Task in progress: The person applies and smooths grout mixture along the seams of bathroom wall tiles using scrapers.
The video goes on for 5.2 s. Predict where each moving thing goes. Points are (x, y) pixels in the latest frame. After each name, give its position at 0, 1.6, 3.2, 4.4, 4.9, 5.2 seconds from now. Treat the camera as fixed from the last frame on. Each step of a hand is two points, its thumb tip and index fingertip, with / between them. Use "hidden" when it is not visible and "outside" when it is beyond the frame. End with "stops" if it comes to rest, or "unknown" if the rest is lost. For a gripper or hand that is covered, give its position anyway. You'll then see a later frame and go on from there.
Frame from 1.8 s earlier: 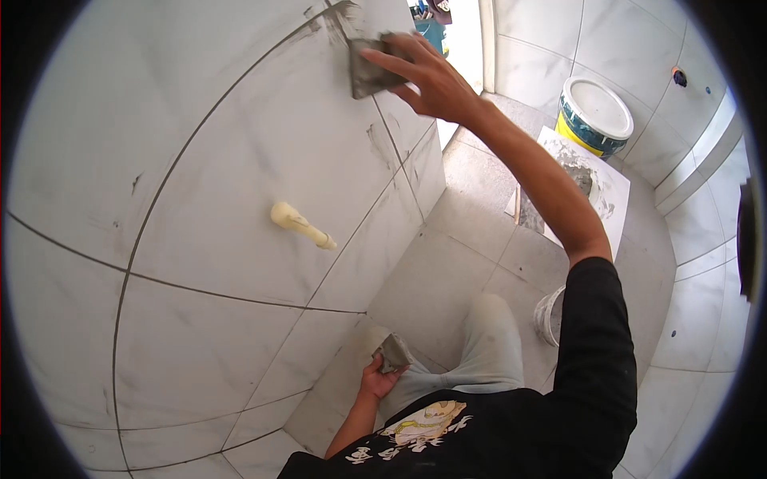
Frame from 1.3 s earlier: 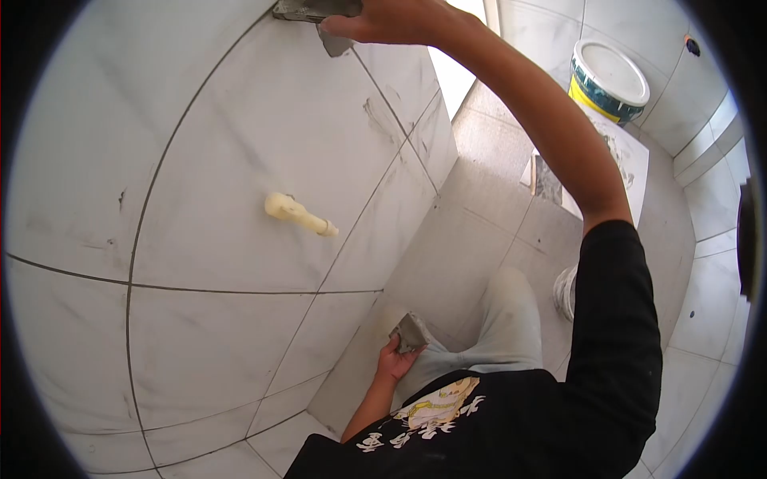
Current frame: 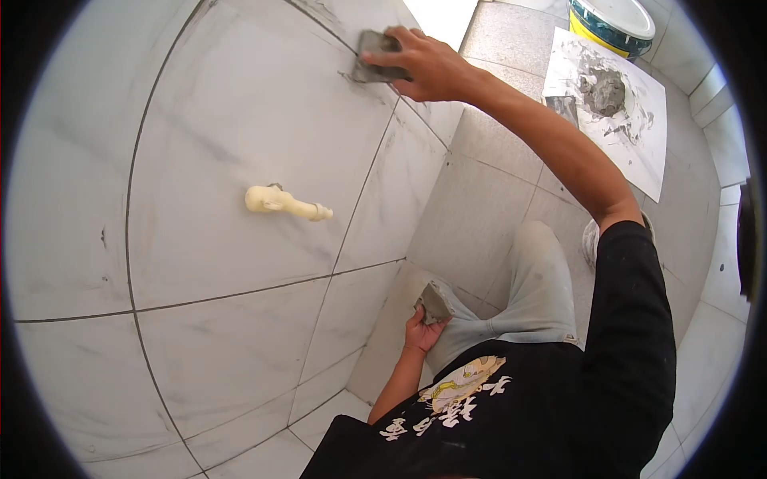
dark rectangular grout scraper: (381, 56) outside hidden (394, 81) hidden outside
grout-covered flat scraper: (433, 303) (433, 305) hidden (431, 307) (427, 311) (430, 321)
right hand: (399, 75)/(364, 59) (309, 3)/outside unknown

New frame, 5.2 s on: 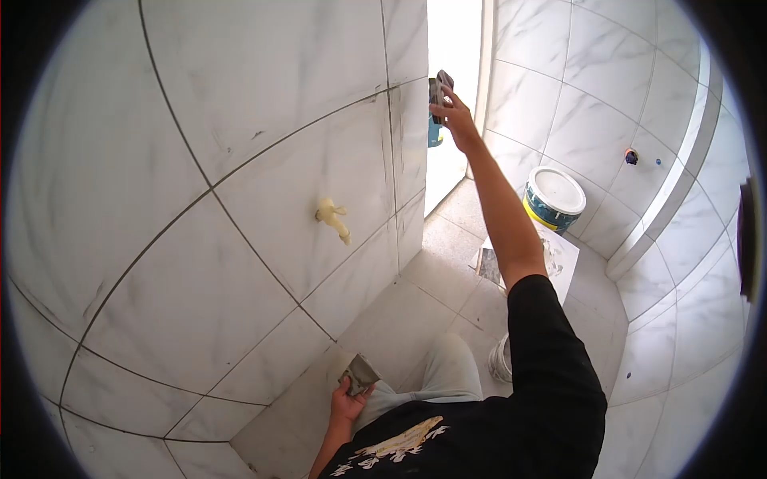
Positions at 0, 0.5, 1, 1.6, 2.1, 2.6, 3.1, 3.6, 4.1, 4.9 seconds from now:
dark rectangular grout scraper: (437, 98) (433, 110) (417, 95) (439, 82) (441, 97) (443, 72) (439, 77) (449, 114) (428, 311) (456, 287)
grout-covered flat scraper: (360, 375) (359, 366) (358, 368) (356, 369) (358, 367) (356, 370) (353, 370) (357, 367) (385, 319) (378, 325)
left hand: (345, 378)/(353, 368) (347, 368)/(355, 361) (347, 369)/(355, 363) (345, 370)/(353, 363) (345, 369)/(355, 361) (341, 370)/(351, 364) (341, 370)/(351, 364) (345, 368)/(353, 361) (369, 318)/(377, 311) (358, 325)/(371, 316)
right hand: (432, 104)/(440, 87) (429, 123)/(433, 102) (420, 89)/(422, 102) (441, 86)/(443, 82) (445, 82)/(438, 95) (445, 57)/(440, 69) (438, 62)/(435, 75) (468, 107)/(442, 108) (434, 331)/(418, 298) (471, 280)/(449, 285)

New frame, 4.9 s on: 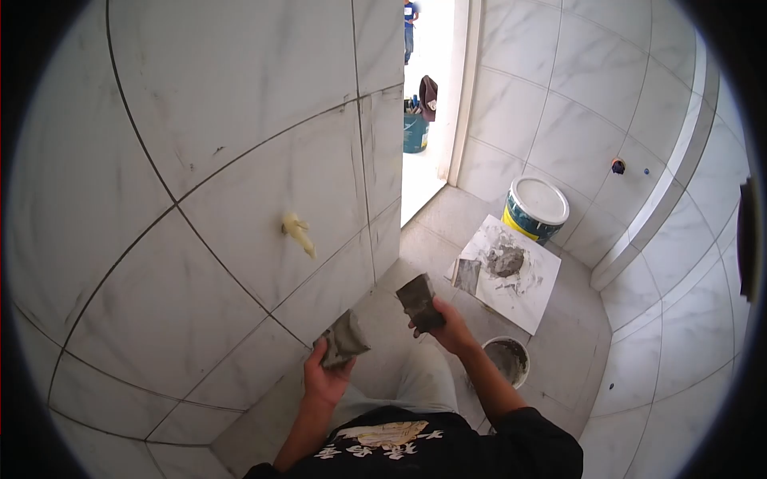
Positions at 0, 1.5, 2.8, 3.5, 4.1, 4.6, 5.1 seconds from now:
dark rectangular grout scraper: (421, 303) (527, 265) (443, 316) (420, 348) (435, 330) (425, 315) (425, 215)
grout-covered flat scraper: (342, 339) (348, 362) (349, 321) (379, 342) (352, 341) (355, 329) (351, 333)
left hand: (321, 339)/(334, 330) (326, 358)/(337, 353) (327, 323)/(340, 311) (373, 365)/(374, 333) (325, 339)/(340, 331) (325, 322)/(347, 317) (332, 329)/(344, 327)
right hand: (436, 297)/(414, 300) (543, 252)/(527, 251) (455, 317)/(433, 302) (443, 318)/(398, 334) (453, 339)/(426, 307) (435, 348)/(416, 312) (442, 208)/(419, 205)

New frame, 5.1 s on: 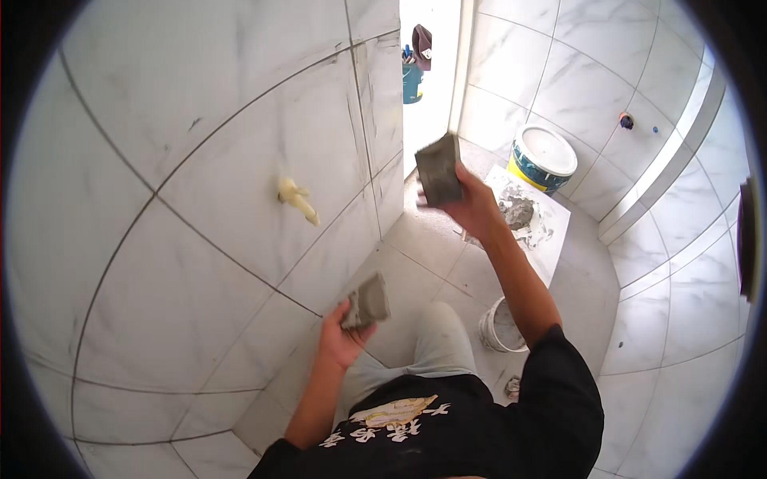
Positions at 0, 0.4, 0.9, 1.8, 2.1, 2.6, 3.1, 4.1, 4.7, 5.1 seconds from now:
dark rectangular grout scraper: (439, 171) (378, 48) (400, 40) (354, 36) (364, 2) (351, 4) (362, 40) outside outside outside
grout-covered flat scraper: (364, 303) (348, 343) stops
left hand: (344, 302)/(356, 297) (335, 342)/(344, 338) stops
right hand: (459, 163)/(431, 160) (369, 64)/(384, 39) (400, 24)/(398, 40) (344, 25)/(354, 43) (356, 6)/(370, 4) (340, 4)/(370, 12) (354, 58)/(360, 29) (362, 2)/outside outside outside

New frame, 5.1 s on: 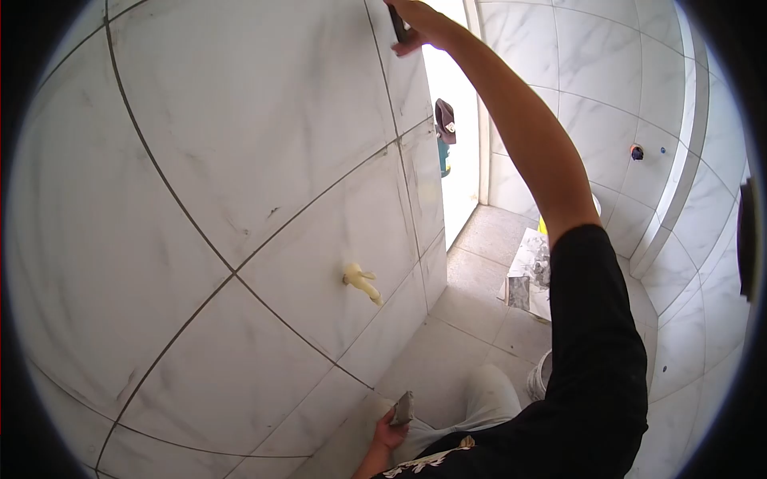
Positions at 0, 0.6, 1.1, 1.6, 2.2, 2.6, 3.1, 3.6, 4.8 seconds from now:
dark rectangular grout scraper: (398, 22) (397, 78) (461, 341) (463, 301) (468, 327) (454, 42) outside outside (369, 20)
grout-covered flat scraper: (401, 410) (401, 407) (412, 377) (380, 321) (404, 282) (427, 364) (392, 408) (391, 409) (403, 408)
left hand: (389, 410)/(398, 406) (389, 408)/(399, 403) (389, 379)/(400, 372) (357, 332)/(366, 320) (369, 296)/(387, 272) (410, 369)/(422, 357) (389, 393)/(395, 382) (390, 406)/(392, 392) (392, 411)/(400, 403)
right hand: (384, 0)/(389, 19) (399, 90)/(393, 70) (476, 361)/(448, 335) (472, 327)/(455, 294) (497, 296)/(442, 320) (456, 42)/(451, 17) (398, 7)/outside outside outside/(369, 9)

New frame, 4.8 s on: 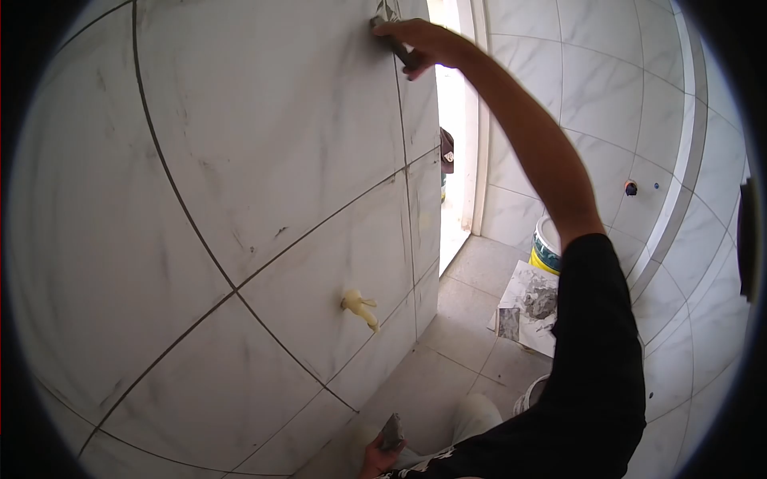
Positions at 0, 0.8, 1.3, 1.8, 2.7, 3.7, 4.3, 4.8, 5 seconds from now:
dark rectangular grout scraper: (394, 44) (471, 101) outside outside outside outside outside (439, 3) outside
grout-covered flat scraper: (389, 432) (371, 455) (395, 429) (311, 390) (232, 157) (114, 241) (81, 290) (181, 163) (168, 192)
left hand: (379, 435)/(387, 427) (358, 461)/(366, 453) (378, 432)/(391, 429) (239, 386)/(294, 357) (164, 162)/(237, 141) (90, 239)/(123, 222) (64, 285)/(82, 273) (140, 158)/(178, 152) (131, 187)/(171, 177)
right hand: (380, 21)/(395, 33) (481, 84)/(462, 99) outside outside outside outside outside outside/(437, 10) outside

